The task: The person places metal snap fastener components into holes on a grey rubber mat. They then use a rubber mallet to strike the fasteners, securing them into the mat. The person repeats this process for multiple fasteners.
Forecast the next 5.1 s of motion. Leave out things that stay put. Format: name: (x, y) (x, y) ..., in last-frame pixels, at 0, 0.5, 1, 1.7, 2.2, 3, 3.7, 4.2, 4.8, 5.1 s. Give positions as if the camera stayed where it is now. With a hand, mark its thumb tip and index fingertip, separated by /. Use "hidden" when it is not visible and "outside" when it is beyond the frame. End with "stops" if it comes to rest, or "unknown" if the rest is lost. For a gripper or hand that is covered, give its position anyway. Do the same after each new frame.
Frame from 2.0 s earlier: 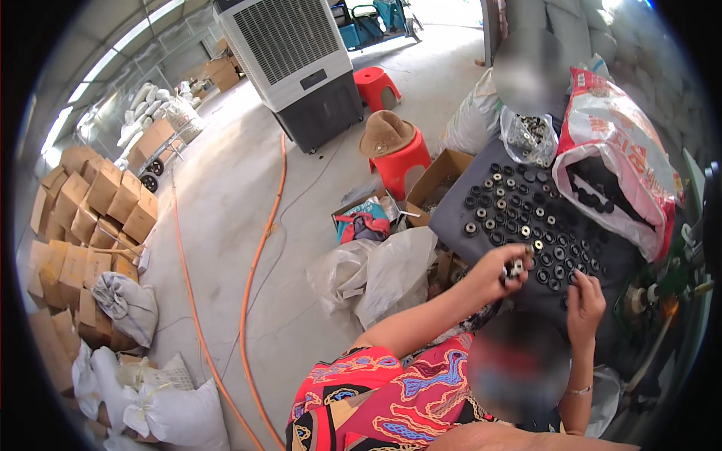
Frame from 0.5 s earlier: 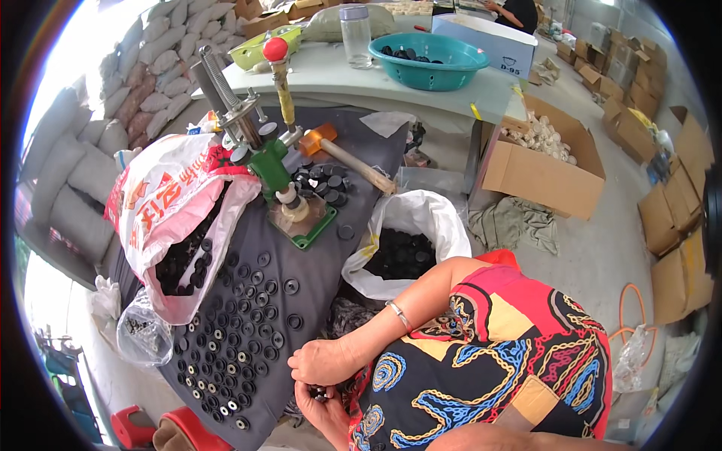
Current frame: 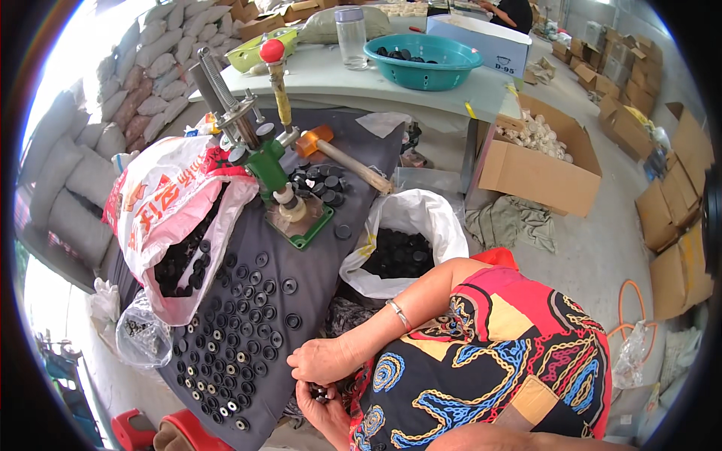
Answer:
handful of round metal fasteners: (319, 392) (310, 395) (320, 405) (305, 407) (317, 395) (317, 400) (325, 394) (332, 388) (328, 391) (329, 384)
left hand: (299, 376)/(305, 376) (288, 385)/(295, 382) (296, 399)/(301, 394) (276, 409)/(286, 394) (286, 391)/(296, 382) (290, 399)/(300, 382) (290, 387)/(303, 375) (289, 378)/(306, 369) (304, 375)/(308, 369) (313, 374)/(313, 364)
right hand: (317, 378)/(309, 372) (308, 385)/(301, 373) (260, 356)/(249, 354) (264, 361)/(258, 357) (313, 389)/(306, 383) (258, 323)/(255, 318) (323, 392)/(314, 388) (312, 382)/(308, 375) (313, 372)/(306, 368) (316, 342)/(309, 339)

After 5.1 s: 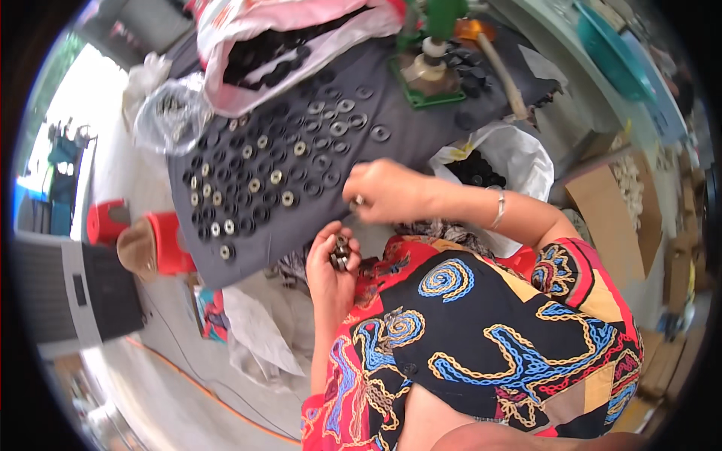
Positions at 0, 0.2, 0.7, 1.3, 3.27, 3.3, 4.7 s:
handful of round metal fasteners: (340, 253) (341, 257) (334, 256) (337, 255) (355, 263) (357, 264) (343, 257)
round metal fastener: (358, 203) (346, 166) (328, 177) (334, 184) stops
left hand: (332, 234)/(338, 224) (327, 239)/(333, 227) (312, 236)/(328, 230) (311, 230)/(329, 221) (324, 232)/(350, 232) (326, 231)/(351, 231) (314, 238)/(335, 222)
right hand: (361, 206)/(355, 198) (352, 172)/(343, 164) (342, 173)/(342, 170) (338, 241)/(328, 231) (360, 250)/(351, 240) (359, 245)/(350, 235) (328, 156)/(328, 154)

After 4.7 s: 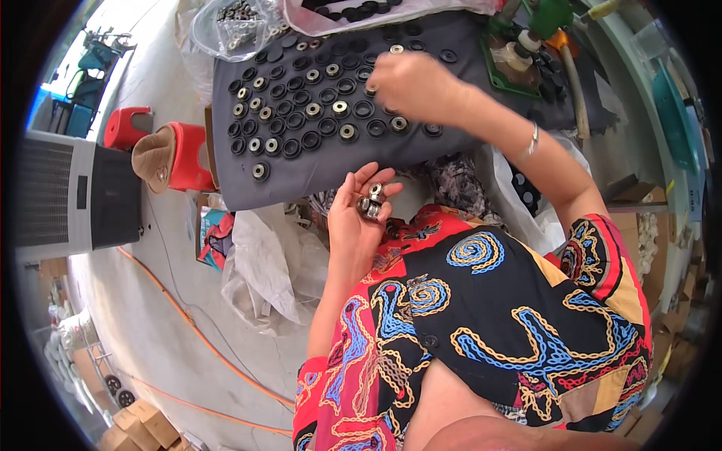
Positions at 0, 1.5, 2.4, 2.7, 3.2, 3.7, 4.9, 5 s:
handful of round metal fasteners: (371, 202) (385, 206) (371, 215) (375, 211) (381, 207) hidden hidden hidden
left hand: (349, 174)/(373, 166) (379, 169)/(386, 154) (367, 184)/(377, 172) (383, 195)/(388, 182) (355, 180)/(376, 174) (353, 182)/(375, 185) (383, 227)/(391, 226) (387, 217)/(396, 219)
right hand: (388, 100)/(387, 98) (393, 181)/(389, 172) (357, 42)/(353, 37) (366, 48)/(364, 39) (351, 84)/(338, 77) (390, 234)/(378, 220) (380, 230)/(375, 215) (388, 224)/(382, 209)

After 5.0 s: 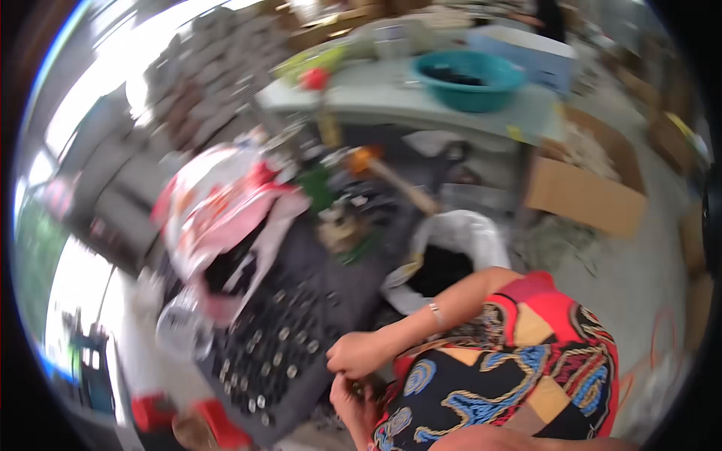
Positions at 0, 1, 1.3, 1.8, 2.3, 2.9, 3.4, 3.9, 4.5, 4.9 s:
left hand: (350, 367)/(356, 364) (354, 370)/(351, 362) (350, 372)/(350, 364) (335, 369)/(347, 357) (337, 367)/(352, 353) (338, 372)/(352, 362) (335, 368)/(351, 357) (342, 362)/(357, 350) (338, 367)/(355, 355) (338, 367)/(354, 357)
right hand: (355, 370)/(348, 364) (328, 284)/(319, 280) (330, 284)/(324, 281) (367, 371)/(358, 367) (364, 361)/(353, 358) (327, 260)/(322, 255) (325, 273)/(322, 269) (381, 370)/(371, 368) (339, 242)/(331, 238) (340, 245)/(333, 239)

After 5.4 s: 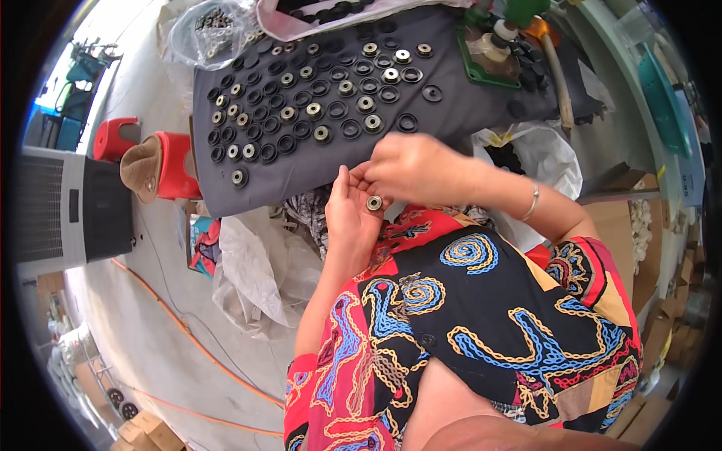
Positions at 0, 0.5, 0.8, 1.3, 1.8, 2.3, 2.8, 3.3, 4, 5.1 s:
orange-headed mallet with wooden handle: (555, 65) (555, 65) (555, 65) (555, 65) (555, 65) (555, 65) (555, 65) (548, 48) (569, 75) (451, 89)
round metal fastener: (373, 203) (411, 129) (432, 89) (438, 90) (422, 88) stops
left hand: (341, 170)/(371, 164) (341, 169)/(371, 164) (343, 173)/(370, 171) (384, 175)/(395, 165) (389, 177)/(399, 170) (378, 177)/(387, 169) (318, 176)/(321, 166) (307, 194)/(309, 189) (324, 192)/(324, 187) (330, 181)/(331, 178)
right hand: (389, 182)/(384, 177) (401, 173)/(395, 163) (435, 93)/(428, 82) (440, 96)/(443, 87) (499, 111)/(498, 90) (516, 117)/(514, 100) (504, 107)/(506, 101) (547, 50)/(550, 48) (556, 98)/(557, 92) (465, 113)/(448, 66)

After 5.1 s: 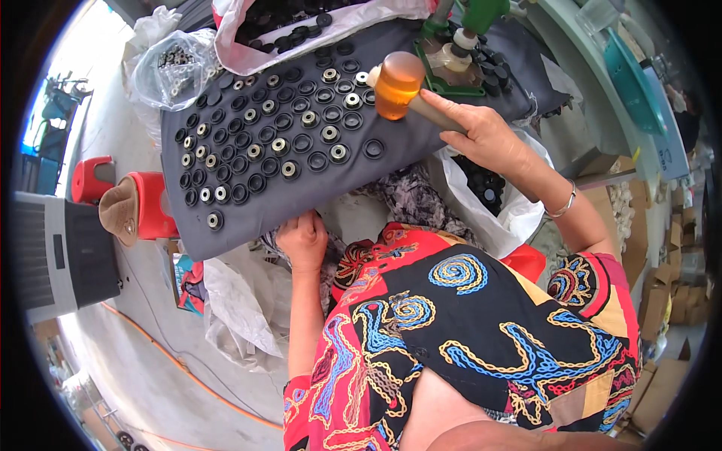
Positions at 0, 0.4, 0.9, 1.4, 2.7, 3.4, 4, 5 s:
orange-headed mallet with wooden handle: (429, 109) (398, 96) (411, 67) (414, 50) (353, 33) (392, 24) (390, 6) (334, 42)
red and white woven sack of black caps: (310, 27) (310, 27) (310, 27) (310, 27) (310, 27) outside outside outside
left hand: (311, 212)/(312, 209) (310, 214)/(312, 209) (311, 212)/(312, 207) (310, 213)/(311, 207) (313, 214)/(314, 209) (235, 45)/(230, 44) outside (167, 114)/(156, 101)
right hand: (444, 132)/(424, 85) (415, 114)/(389, 76) (419, 85)/(402, 45) (414, 71)/(398, 29) (344, 43)/(325, 6) (387, 25)/outside (376, 3)/outside (331, 51)/(305, 7)

